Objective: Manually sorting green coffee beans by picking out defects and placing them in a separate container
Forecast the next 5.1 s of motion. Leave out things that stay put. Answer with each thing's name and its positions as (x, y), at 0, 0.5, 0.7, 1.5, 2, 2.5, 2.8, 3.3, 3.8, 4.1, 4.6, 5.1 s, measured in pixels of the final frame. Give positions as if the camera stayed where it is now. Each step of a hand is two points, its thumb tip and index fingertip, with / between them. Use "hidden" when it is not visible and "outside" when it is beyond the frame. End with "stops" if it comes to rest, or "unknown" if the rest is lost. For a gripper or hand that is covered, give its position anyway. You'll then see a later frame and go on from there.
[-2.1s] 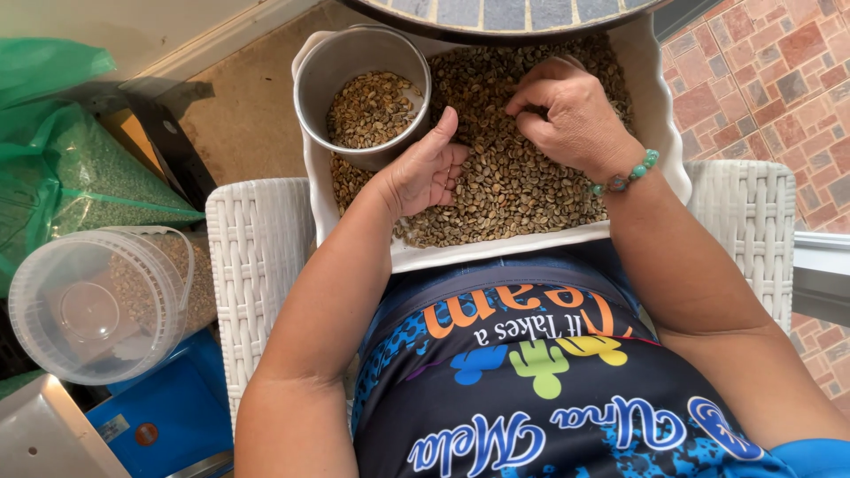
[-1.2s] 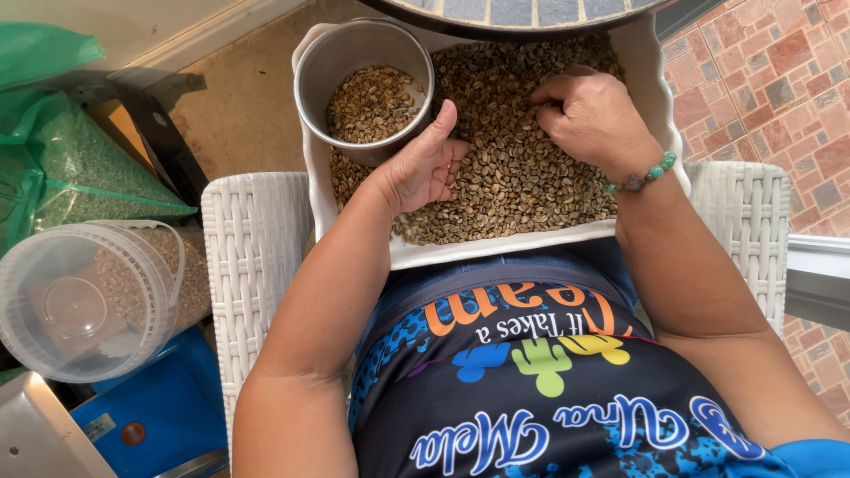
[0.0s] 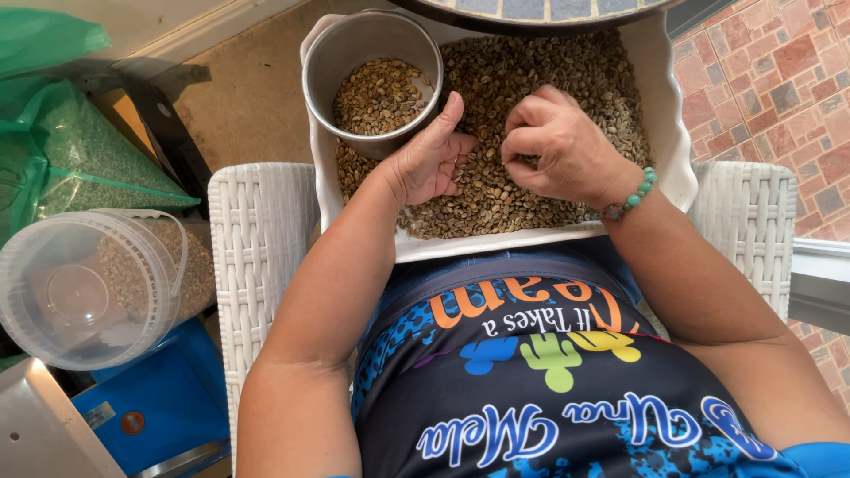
white ceramic dish of coffee beans: (502, 134) (502, 134) (502, 134) (502, 134) (502, 134) (502, 134) (502, 134) (502, 134) (483, 135) (482, 136) (496, 136) (500, 136)
left hand: (449, 97)/(482, 144) (451, 95)/(489, 142) (450, 97)/(487, 143) (468, 109)/(489, 119) (504, 150)/(511, 148) (508, 163)/(491, 169) (509, 169)/(505, 149) (483, 167)/(479, 126) (475, 168)/(474, 129) (477, 167)/(477, 130) (487, 177)/(491, 143) (488, 178)/(507, 143)
right hand: (504, 158)/(511, 161) (509, 144)/(514, 152) (510, 143)/(517, 152) (447, 99)/(454, 113) (438, 95)/(444, 95) (472, 99)/(467, 78) (494, 125)/(497, 111) (558, 95)/(536, 88) (618, 54)/(634, 19) (626, 42)/(650, 10) (710, 74)/(707, 17) (696, 74)/(724, 12)

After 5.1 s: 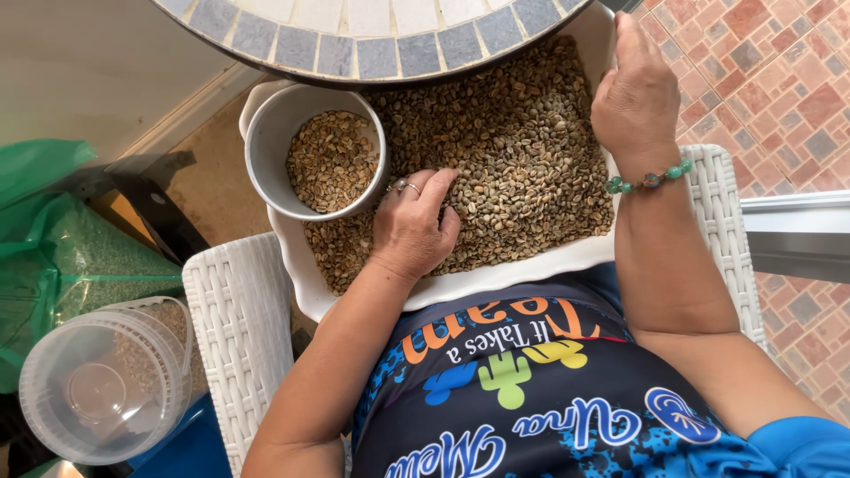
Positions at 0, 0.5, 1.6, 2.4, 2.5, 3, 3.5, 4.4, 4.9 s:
handful of green coffee beans: hidden hidden (460, 168) (450, 192) (450, 189) (447, 187) (446, 188) (451, 183) (455, 178)
left hand: (446, 207)/(454, 173) (484, 200)/(463, 148) (413, 152)/(425, 146) (395, 131)/(404, 141) (391, 133)/(394, 144) (388, 133)/(448, 137) (389, 136)/(406, 133) (388, 131)/(453, 136) (389, 135)/(441, 138)
right hand: (617, 72)/(624, 13) (605, 69)/(597, 16) (484, 141)/(474, 129) (481, 162)/(445, 137) (488, 133)/(467, 115) (490, 130)/(481, 123) (468, 177)/(459, 166) (498, 116)/(499, 67) (485, 138)/(476, 114)

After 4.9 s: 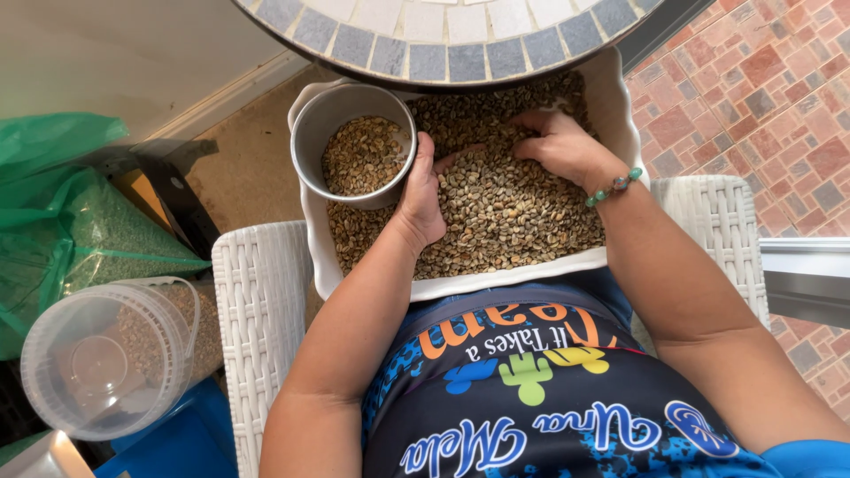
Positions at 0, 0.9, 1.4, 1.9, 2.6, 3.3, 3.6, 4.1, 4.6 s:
left hand: (424, 134)/(470, 145) (426, 133)/(473, 143) (444, 139)/(477, 146) (447, 142)/(465, 143) (442, 139)/(481, 149) (423, 131)/(481, 150) (429, 135)/(478, 147) (429, 132)/(493, 148) (460, 145)/(485, 153)
right hand: (515, 148)/(506, 124) (514, 197)/(478, 158) (513, 196)/(485, 160) (520, 194)/(488, 160) (499, 187)/(482, 160) (484, 188)/(475, 175) (487, 166)/(485, 169) (512, 138)/(513, 135) (553, 119)/(549, 115)

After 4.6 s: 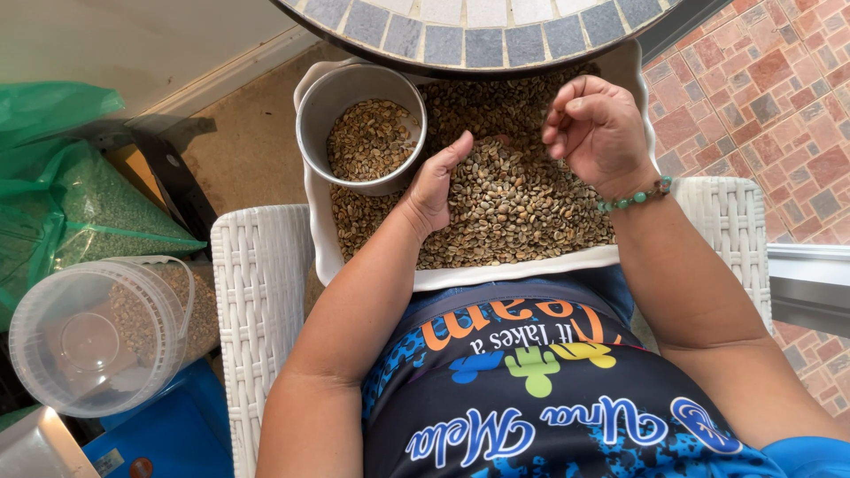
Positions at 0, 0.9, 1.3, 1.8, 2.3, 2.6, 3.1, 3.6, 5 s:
left hand: (471, 134)/(494, 144) (459, 142)/(468, 137) (460, 128)/(476, 122) (445, 116)/(482, 136) (436, 115)/(480, 141) (434, 118)/(474, 141) (437, 113)/(480, 140) (445, 116)/(462, 120) (452, 115)/(494, 147)
right hand: (567, 112)/(564, 108) (433, 133)/(431, 144) (394, 134)/(379, 141) (542, 201)/(515, 200) (532, 201)/(513, 195) (525, 193)/(496, 187) (538, 260)/(527, 273) (560, 260)/(537, 269) (552, 193)/(531, 155)

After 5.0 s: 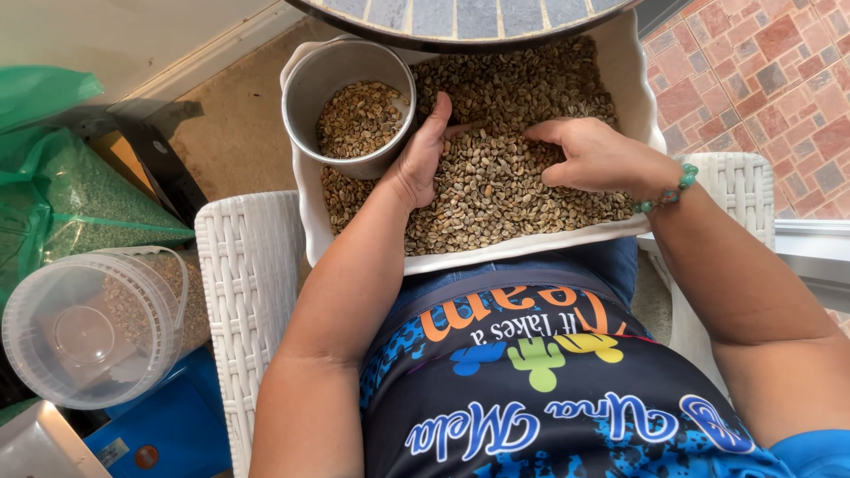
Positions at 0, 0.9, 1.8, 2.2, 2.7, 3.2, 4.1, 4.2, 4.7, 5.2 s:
right hand: (549, 173)/(527, 133) (529, 163)/(520, 157) (510, 160)/(510, 160) (508, 152)/(506, 150) (518, 156)/(512, 156) (530, 130)/(523, 131) (535, 125)/(531, 104) (522, 136)/(518, 135) (505, 158)/(503, 145) (505, 156)/(507, 152)

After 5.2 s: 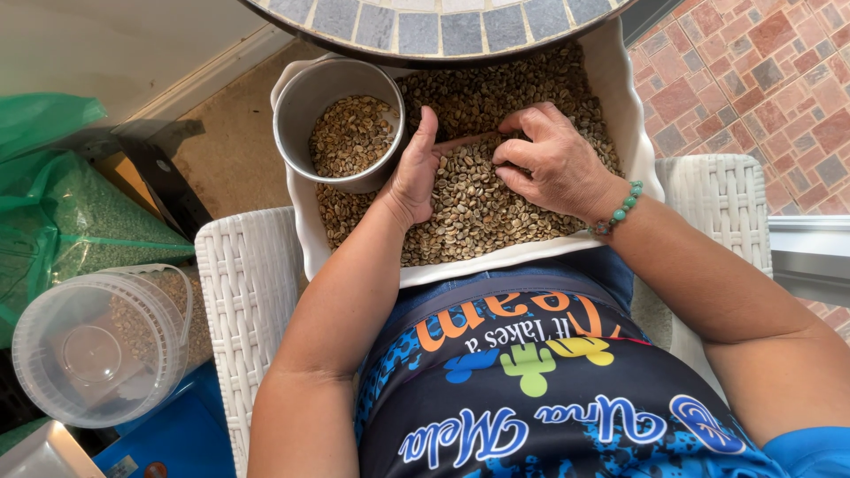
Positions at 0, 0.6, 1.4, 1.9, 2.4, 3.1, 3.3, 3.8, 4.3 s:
left hand: (420, 105)/(492, 136) (423, 104)/(495, 137) (431, 106)/(488, 131) (430, 104)/(483, 131) (441, 114)/(466, 108) (440, 105)/(484, 137) stops
right hand: (497, 165)/(499, 161) (497, 163)/(501, 163) (516, 141)/(519, 150) (502, 140)/(505, 146) (399, 119)/(390, 125) (514, 182)/(504, 172) (510, 184)/(511, 181) (500, 185)/(491, 182) (482, 188)/(477, 184)

